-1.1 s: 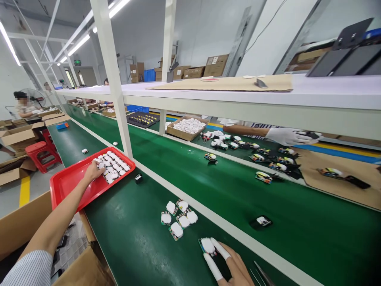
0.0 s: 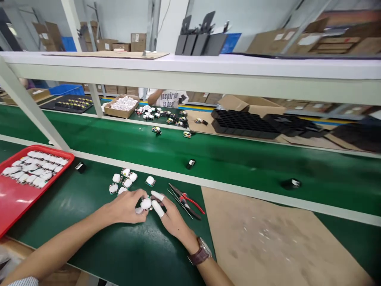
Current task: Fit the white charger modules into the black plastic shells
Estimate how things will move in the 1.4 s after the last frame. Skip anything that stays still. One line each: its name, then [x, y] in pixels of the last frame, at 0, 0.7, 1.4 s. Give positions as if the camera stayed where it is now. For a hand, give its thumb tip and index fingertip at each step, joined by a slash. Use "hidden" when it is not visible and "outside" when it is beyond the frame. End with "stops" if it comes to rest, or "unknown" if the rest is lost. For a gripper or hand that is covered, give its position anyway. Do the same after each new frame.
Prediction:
bunch of white charger modules: [145, 204] [152, 212] [154, 213]
left hand: [143, 210]/[147, 197] [151, 205]/[151, 189] [145, 228]/[149, 195]
right hand: [154, 203]/[150, 192] [159, 218]/[156, 209] [158, 222]/[159, 199]

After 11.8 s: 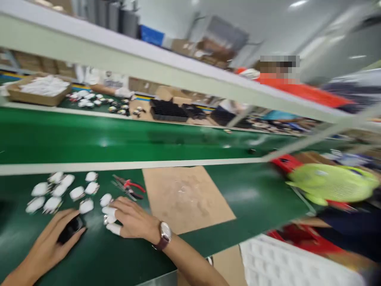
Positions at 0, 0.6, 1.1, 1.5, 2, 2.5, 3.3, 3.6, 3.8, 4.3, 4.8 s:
white charger module: [110, 217] [104, 221] [103, 222] [87, 234] [81, 235] [80, 236] [82, 235] [82, 237] stops
black plastic shell: [71, 229] [72, 241] [75, 239] [75, 241] [76, 241] [74, 244] [74, 240] [77, 243] stops
metal tweezers: [121, 189] [121, 189] [121, 189] [121, 189] [121, 189] [121, 189] [121, 189] [114, 198] [97, 224] [93, 231] [92, 230]
left hand: [75, 234]/[79, 216] [76, 244]/[81, 221] [79, 245]/[83, 220] [77, 246]/[82, 217] [75, 246]/[80, 218] [76, 250]/[80, 217] [76, 244]/[81, 243] [83, 250]/[86, 221] [86, 251]/[86, 226] [86, 255]/[82, 232] [85, 252]/[84, 228]
right hand: [108, 223]/[104, 209] [109, 230]/[102, 215] [108, 226]/[104, 215] [95, 238]/[84, 227] [89, 240]/[78, 221] [88, 245]/[82, 240] [122, 203]/[114, 195] [125, 205]/[116, 198] [115, 225]/[106, 222] [111, 237]/[103, 244] [110, 235]/[103, 242]

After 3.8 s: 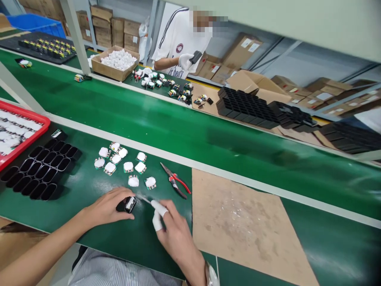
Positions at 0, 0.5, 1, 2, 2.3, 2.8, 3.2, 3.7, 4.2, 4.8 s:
white charger module: [130, 203] [129, 205] [129, 205] [129, 203] [129, 203] [129, 202] [130, 202] [130, 168] [124, 119] [143, 132]
black plastic shell: [126, 205] [124, 206] [125, 206] [124, 206] [124, 205] [124, 205] [124, 201] [125, 170] [122, 121] [142, 134]
white charger module: [151, 183] [151, 183] [151, 183] [151, 183] [151, 183] [151, 183] [151, 183] [151, 183] [151, 183] [144, 191]
metal tweezers: [146, 201] [140, 205] [140, 203] [135, 205] [135, 204] [134, 207] [158, 192] [165, 186] [172, 190] [165, 196]
left hand: [132, 217]/[135, 197] [132, 220]/[131, 200] [132, 218]/[134, 198] [130, 213]/[136, 193] [129, 213]/[136, 191] [129, 212]/[136, 191] [125, 208]/[129, 211] [121, 162]/[117, 163] [122, 123]/[118, 120] [48, 202]/[44, 197]
right hand: [162, 211]/[154, 204] [156, 219]/[148, 221] [156, 217]/[149, 219] [153, 217]/[147, 222] [152, 216]/[146, 222] [154, 218]/[146, 224] [168, 201]/[163, 192] [169, 198]/[163, 194] [173, 202]/[167, 192] [150, 198]/[145, 189]

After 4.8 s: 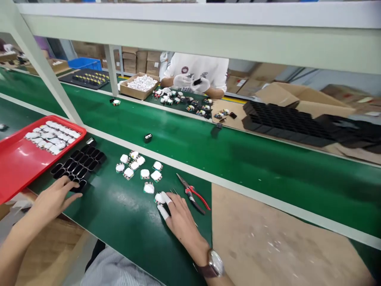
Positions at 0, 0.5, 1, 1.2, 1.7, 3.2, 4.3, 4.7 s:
white charger module: [160, 199] [161, 203] [158, 207] [153, 206] [150, 206] [148, 204] stops
black plastic shell: [79, 186] [141, 201] stops
metal tweezers: [176, 195] [176, 195] [176, 195] [176, 195] [176, 195] [159, 206] [153, 199] [152, 200]
left hand: [81, 192]/[78, 188] [141, 210]/[140, 209] [145, 212]/[151, 195] [144, 211]/[151, 194] [144, 210]/[150, 195] [145, 212]/[148, 201] [145, 212]/[148, 196] [145, 213]/[147, 196]
right hand: [165, 206]/[160, 196] [161, 212]/[167, 192] [164, 213]/[161, 201] [160, 215]/[156, 200] [156, 213]/[152, 194] [172, 221]/[166, 225] [167, 211]/[165, 220] [165, 211]/[164, 219]

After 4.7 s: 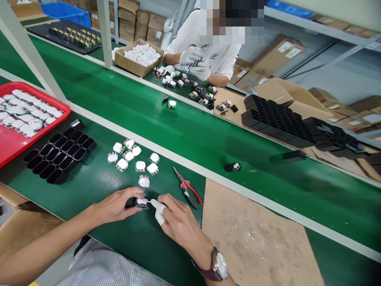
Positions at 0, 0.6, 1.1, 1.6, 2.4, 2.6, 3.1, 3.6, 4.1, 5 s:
white charger module: [142, 203] [143, 203] [147, 203] [153, 175] [164, 125] stops
black plastic shell: [136, 203] [136, 203] [142, 203] [147, 177] [164, 128] stops
white charger module: [155, 157] [155, 157] [155, 157] [155, 157] [155, 157] [154, 156] [159, 201] [162, 208] [150, 210] [141, 205]
black plastic shell: hidden hidden hidden hidden hidden [73, 146] [112, 182] [136, 203] [138, 204] [135, 206]
metal tweezers: [151, 203] [153, 202] [168, 199] [180, 196] [184, 198] [185, 199] [189, 201] stops
left hand: [139, 209]/[142, 191] [139, 209]/[143, 192] [140, 205]/[141, 206] [140, 164]/[134, 164] [118, 132]/[115, 123] [85, 151]/[85, 140] [111, 190]/[108, 190] [139, 212]/[146, 193] stops
right hand: [162, 208]/[160, 217] [167, 208]/[160, 207] [167, 204]/[164, 193] [187, 206]/[174, 193] [177, 178]/[166, 167] [165, 164]/[152, 160] [160, 203]/[162, 195] [165, 212]/[164, 201] [156, 216]/[152, 212] [148, 216]/[143, 209]

